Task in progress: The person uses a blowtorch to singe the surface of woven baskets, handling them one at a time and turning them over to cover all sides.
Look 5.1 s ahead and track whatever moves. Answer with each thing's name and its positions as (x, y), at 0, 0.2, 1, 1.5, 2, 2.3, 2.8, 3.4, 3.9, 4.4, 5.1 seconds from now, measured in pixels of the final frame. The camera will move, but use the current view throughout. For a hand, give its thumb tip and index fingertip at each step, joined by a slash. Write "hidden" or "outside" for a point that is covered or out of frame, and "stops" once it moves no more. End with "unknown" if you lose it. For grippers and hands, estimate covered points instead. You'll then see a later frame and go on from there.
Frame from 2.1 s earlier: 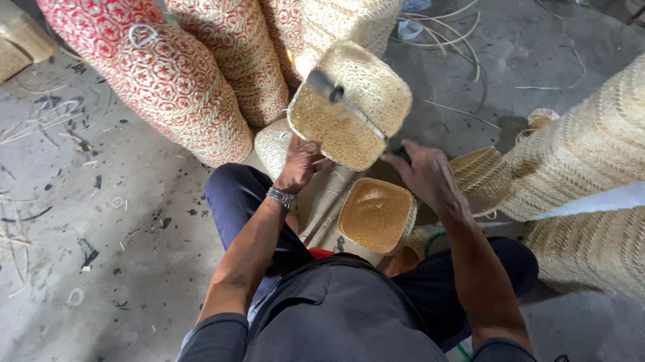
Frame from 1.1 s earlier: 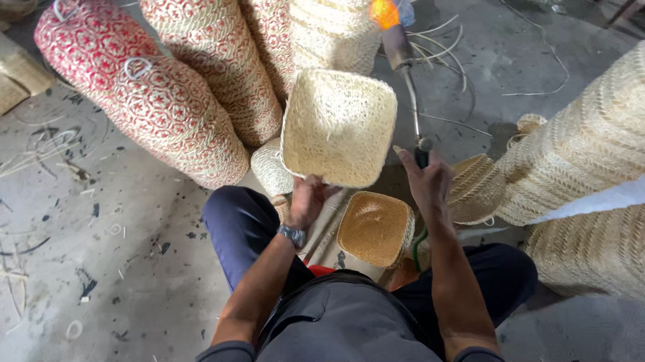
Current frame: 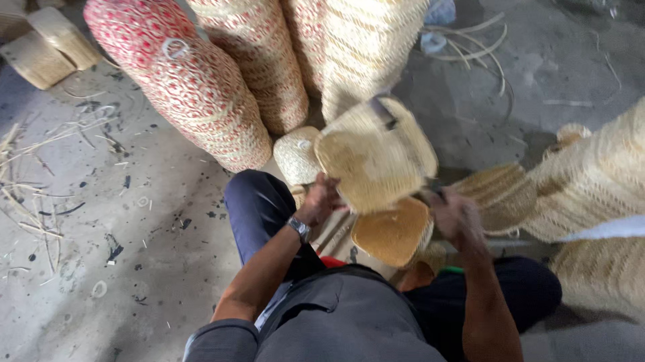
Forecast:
gas blowtorch: (409, 153) (388, 154) (392, 156) (403, 147) (422, 132) (421, 130) (413, 121) (396, 132) (397, 157) (438, 161) (461, 137)
square woven basket with white loop: (376, 156) (365, 131) (311, 87) (314, 87) (324, 96) (332, 102) (348, 114) (362, 112) (355, 115) (331, 127) (313, 144)
left hand: (324, 168)/(341, 178) (326, 170)/(326, 157) (305, 133)/(284, 123) (303, 138)/(280, 128) (303, 142)/(295, 132) (307, 145)/(293, 132) (317, 147)/(308, 130) (324, 141)/(318, 129) (320, 133)/(319, 124) (292, 125)/(287, 124) (312, 123)/(328, 104)
right hand: (431, 195)/(433, 203) (402, 188)/(411, 195) (415, 195)/(425, 199) (420, 183)/(431, 190) (437, 169)/(445, 176) (436, 166)/(449, 174) (425, 156)/(434, 161) (407, 169)/(424, 178) (410, 183)/(431, 194) (460, 193)/(466, 218) (483, 180)/(478, 199)

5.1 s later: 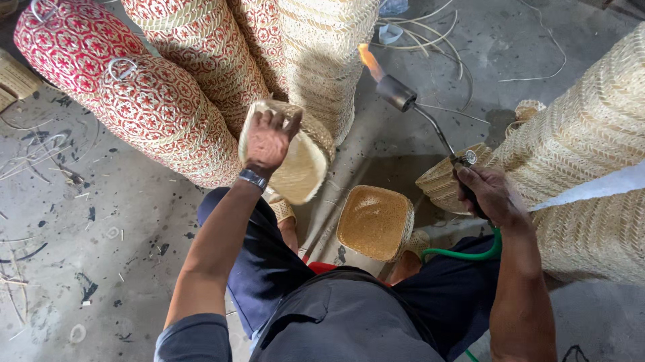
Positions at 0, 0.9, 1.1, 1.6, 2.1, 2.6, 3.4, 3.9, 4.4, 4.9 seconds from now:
gas blowtorch: (435, 129) (391, 132) (402, 130) (392, 135) (364, 158) (374, 134) (463, 80) (479, 113) (468, 109) (470, 103)
square woven basket with white loop: (288, 151) (297, 129) (296, 130) (275, 120) (269, 115) (266, 131) (270, 142) (262, 140) (258, 141) (255, 141)
left hand: (284, 130)/(298, 108) (263, 128)/(267, 118) (250, 126)/(259, 125) (221, 119)/(228, 130) (233, 142)/(243, 134) (234, 156)/(244, 144) (267, 147)/(241, 142) (284, 117)/(278, 99) (249, 121)/(252, 108) (256, 121)/(253, 116)
right hand: (462, 169)/(459, 188) (426, 156)/(434, 177) (435, 154)/(444, 177) (438, 158)/(445, 180) (402, 185)/(410, 200) (402, 160)/(412, 178) (461, 121)/(453, 132) (474, 126)/(469, 140) (463, 125)/(461, 139) (463, 118)/(461, 134)

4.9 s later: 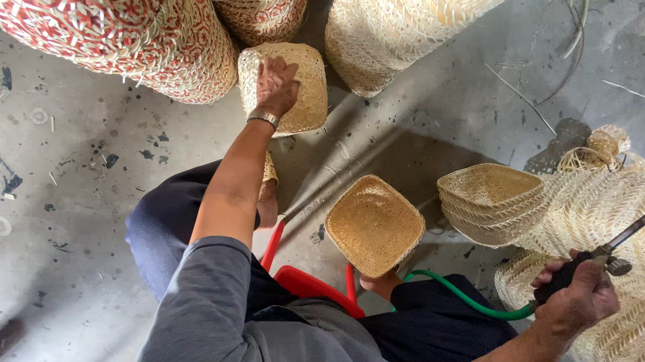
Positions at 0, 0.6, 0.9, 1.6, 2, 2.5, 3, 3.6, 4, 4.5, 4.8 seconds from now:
gas blowtorch: (617, 241) outside (639, 211) (590, 191) (578, 195) (564, 232) (479, 245) (522, 267) (503, 261) (470, 269) (469, 212)
square woven basket with white loop: (374, 226) (374, 226) (360, 226) (355, 183) (374, 183) (382, 111) (389, 119) (387, 115) (381, 107) (373, 80) (397, 100)
left hand: (296, 83)/(295, 73) (329, 149)/(322, 119) (331, 228)/(328, 207) (333, 215)/(328, 199) (347, 209)/(345, 194) (328, 167)/(328, 159) (328, 162)/(332, 139) (323, 161)/(330, 132) (320, 158)/(320, 128) (318, 150)/(311, 127) (346, 175)/(346, 149)
right hand: (594, 261)/(570, 263) (597, 256)/(576, 258) (588, 259)/(567, 258) (560, 241)/(532, 252) (543, 244)/(527, 248) (538, 291)/(521, 296) (476, 301)/(475, 299) (512, 327)/(506, 316) (500, 320)/(494, 308) (469, 319)/(468, 303) (455, 267)/(459, 257)

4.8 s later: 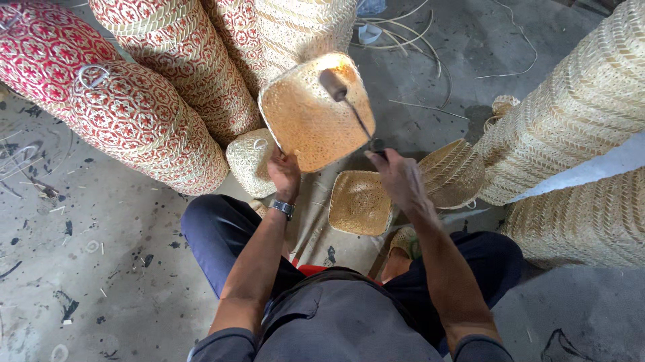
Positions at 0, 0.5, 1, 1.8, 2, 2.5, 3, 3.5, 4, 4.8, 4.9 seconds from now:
gas blowtorch: (359, 121) (380, 138) (379, 133) (417, 122) (412, 126) (354, 168) (369, 150) (344, 171) (353, 169) (364, 170) (369, 164)
square woven basket with white loop: (316, 112) (320, 113) (318, 127) (376, 190) (373, 195) (325, 149) (324, 141) (329, 135) (305, 114) (287, 97) (288, 97)
left hand: (294, 151)/(285, 133) (293, 151)/(282, 136) (309, 176)/(298, 163) (324, 190)/(323, 184) (330, 206)/(332, 190) (300, 170)/(295, 161) (298, 170)/(296, 160) (302, 167)/(300, 154) (287, 159)/(272, 145) (276, 150)/(258, 138) (276, 150)/(256, 140)
right hand: (371, 156)/(378, 157) (389, 172)/(399, 177) (380, 164)/(389, 165) (423, 170)/(432, 178) (419, 170)/(429, 174) (382, 200)/(390, 198) (387, 183)/(397, 181) (365, 192)/(373, 190) (376, 192)/(382, 181) (386, 202)/(400, 208) (387, 198)/(400, 203)

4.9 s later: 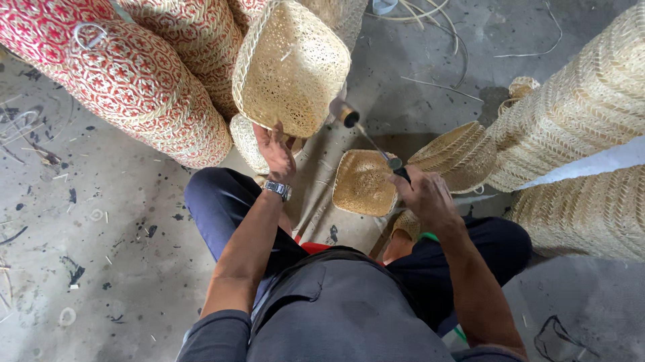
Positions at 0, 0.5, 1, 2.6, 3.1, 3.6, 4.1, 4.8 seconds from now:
gas blowtorch: (373, 143) (371, 127) (396, 131) (382, 148) (462, 103) (459, 101) (430, 110) (431, 104)
square woven basket with white loop: (291, 68) (304, 83) (297, 82) (336, 133) (311, 162) (339, 158) (306, 99) (304, 106)
left hand: (277, 125)/(257, 114) (286, 135)/(268, 118) (270, 118)/(264, 103) (285, 120)/(280, 111) (341, 147)/(343, 142) (337, 152)/(338, 145) (257, 98)/(265, 103) (243, 92)/(245, 108)
right hand: (391, 179)/(403, 185) (385, 158)/(399, 164) (410, 167)/(420, 170) (405, 180)/(407, 171) (457, 147)/(452, 160) (455, 145)/(450, 162) (460, 153)/(466, 160) (462, 145)/(471, 150)

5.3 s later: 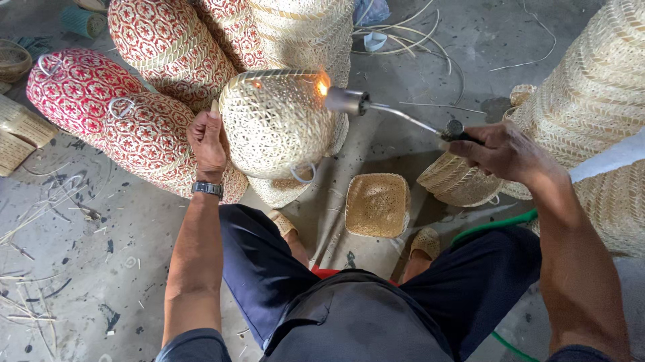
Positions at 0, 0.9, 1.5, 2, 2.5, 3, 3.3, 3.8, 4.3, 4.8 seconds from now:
gas blowtorch: (407, 118) (407, 122) (396, 129) (387, 148) (385, 145) (375, 131) (379, 144) (403, 137) (408, 113) (398, 130)
square woven basket with white loop: (277, 124) (267, 110) (267, 106) (271, 107) (284, 111) (303, 114) (283, 101) (281, 101) (297, 112) (289, 121)
left hand: (212, 111)/(220, 131) (219, 132)/(229, 113) (220, 136)/(233, 125) (227, 127)/(235, 128) (245, 129)/(253, 143) (276, 129)/(285, 137) (260, 124)/(263, 112) (243, 135)/(250, 120) (255, 124)/(263, 132) (259, 131)/(262, 132)
right hand: (448, 146)/(453, 151) (450, 148)/(449, 154) (437, 163)/(437, 167) (423, 172)/(428, 174) (426, 168)/(428, 174) (410, 165)/(417, 172) (417, 178)/(423, 182) (438, 167)/(444, 179) (441, 146)/(446, 160) (435, 166)/(441, 171)

